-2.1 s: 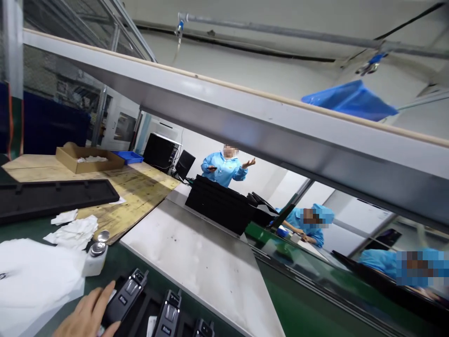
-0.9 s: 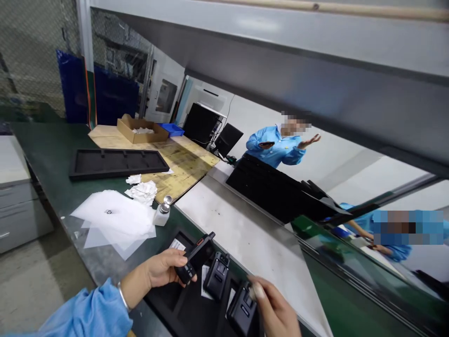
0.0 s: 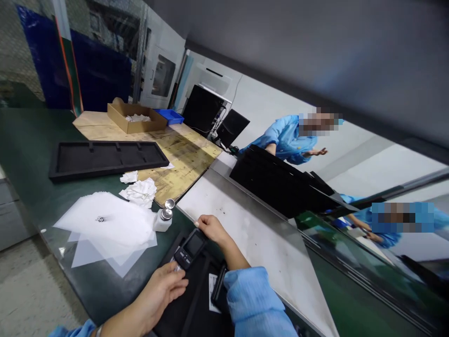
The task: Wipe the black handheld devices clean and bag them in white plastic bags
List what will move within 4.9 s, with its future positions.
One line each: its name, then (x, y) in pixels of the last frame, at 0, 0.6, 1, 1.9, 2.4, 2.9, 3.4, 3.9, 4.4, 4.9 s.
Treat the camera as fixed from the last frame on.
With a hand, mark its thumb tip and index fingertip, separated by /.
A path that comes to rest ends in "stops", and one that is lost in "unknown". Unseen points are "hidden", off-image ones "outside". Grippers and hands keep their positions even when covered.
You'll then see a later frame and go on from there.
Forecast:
black handheld device: (220, 288) (229, 273) (229, 275) (244, 305) (229, 272) stops
black handheld device: (260, 316) (260, 316) (260, 316) (260, 316) (260, 316) (260, 316) (268, 313) outside outside outside
left hand: (183, 271)/(181, 265) (234, 304)/(236, 260) (238, 296)/(222, 250) (241, 323)/(224, 265) (208, 313)/(220, 296) (211, 306)/(218, 292) (267, 335)/(273, 287) outside outside outside/(264, 293)
right hand: (192, 220)/(200, 227) outside outside (235, 319)/(249, 293) (218, 271)/(242, 266) outside/(275, 329) outside outside outside outside/(283, 328)

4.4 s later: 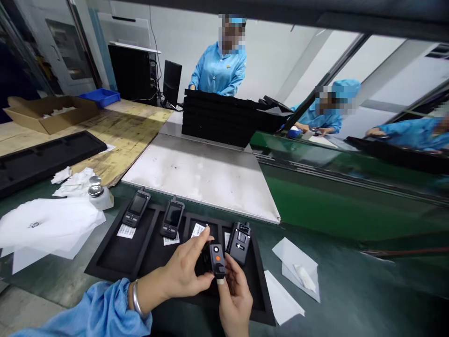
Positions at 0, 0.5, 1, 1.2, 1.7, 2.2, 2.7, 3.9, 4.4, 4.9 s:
black handheld device: (216, 259) (208, 240) (201, 221) stops
black handheld device: (239, 242) (239, 242) (239, 242) (237, 237) (241, 238) (229, 274) (233, 276) (231, 227) stops
small white wipe: (305, 277) (305, 277) (305, 277) (305, 277) (305, 277) (305, 277) (305, 277) (305, 279) (251, 246) (195, 213)
left hand: (206, 271)/(206, 229) (197, 261)/(192, 216) (179, 265)/(188, 245) (179, 265)/(189, 246) (181, 260)/(190, 249) (211, 288)/(219, 247) (236, 238)/(243, 241) (214, 240)/(221, 238) (136, 265)/(144, 259) (134, 259)/(139, 234)
right hand: (221, 275)/(228, 256) (199, 248)/(208, 231) (195, 213)/(213, 214) (223, 226)/(241, 226) (231, 244)/(251, 237) (222, 295)/(241, 262) (253, 295)/(229, 260) (326, 292)/(321, 291) unknown

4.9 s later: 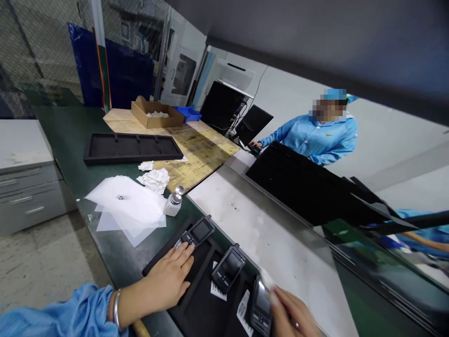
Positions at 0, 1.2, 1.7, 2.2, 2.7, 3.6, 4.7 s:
small white wipe: (267, 280) (195, 224) (211, 228) (194, 237) (214, 238) (231, 274) (284, 291)
left hand: (184, 282)/(195, 258) (180, 281)/(194, 261) (182, 282)/(195, 262) (182, 280)/(194, 259) (184, 277)/(196, 260) (218, 313)/(226, 289) outside/(251, 325)
right hand: (251, 278)/(251, 270) (206, 234)/(198, 225) (212, 236)/(203, 227) (208, 239)/(199, 230) (227, 249)/(216, 241) (242, 276)/(232, 262) (300, 298)/(284, 284)

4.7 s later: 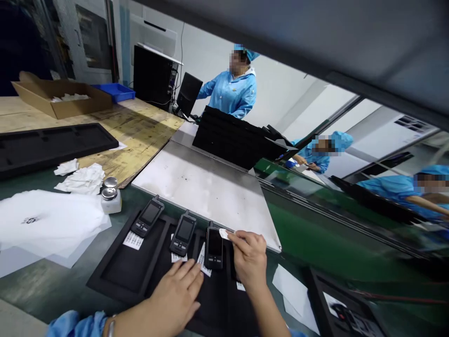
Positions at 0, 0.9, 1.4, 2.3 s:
small white wipe: (224, 233) (216, 235) (218, 228) (240, 243)
left hand: (198, 301)/(205, 273) (209, 291)/(220, 275) (211, 291)/(217, 276) (254, 323)/(251, 287)
right hand: (232, 233)/(221, 229) (222, 239)/(215, 236) (223, 238)/(216, 233) (248, 253)/(237, 248)

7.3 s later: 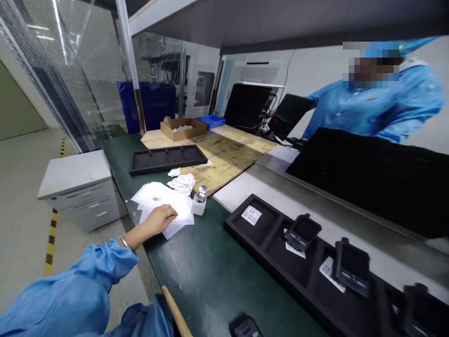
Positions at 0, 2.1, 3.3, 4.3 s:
white plastic bag: (174, 217) (206, 277) (205, 279) (219, 290)
left hand: (175, 216)/(177, 218) (225, 290)/(223, 295) (230, 297)/(229, 304) outside

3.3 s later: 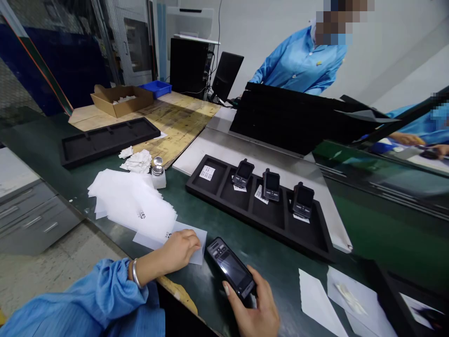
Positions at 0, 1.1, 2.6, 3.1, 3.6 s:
black handheld device: (230, 269) (231, 270) (209, 169) stops
black handheld device: (243, 173) (243, 173) (254, 165) (266, 182) (243, 234)
white plastic bag: (179, 242) (189, 244) (210, 168) stops
left hand: (198, 245)/(199, 250) (227, 274)/(229, 266) (254, 174)/(243, 155) (267, 177)/(259, 179) (230, 214)/(250, 239)
right hand: (229, 281)/(246, 266) (223, 275)/(234, 253) unknown

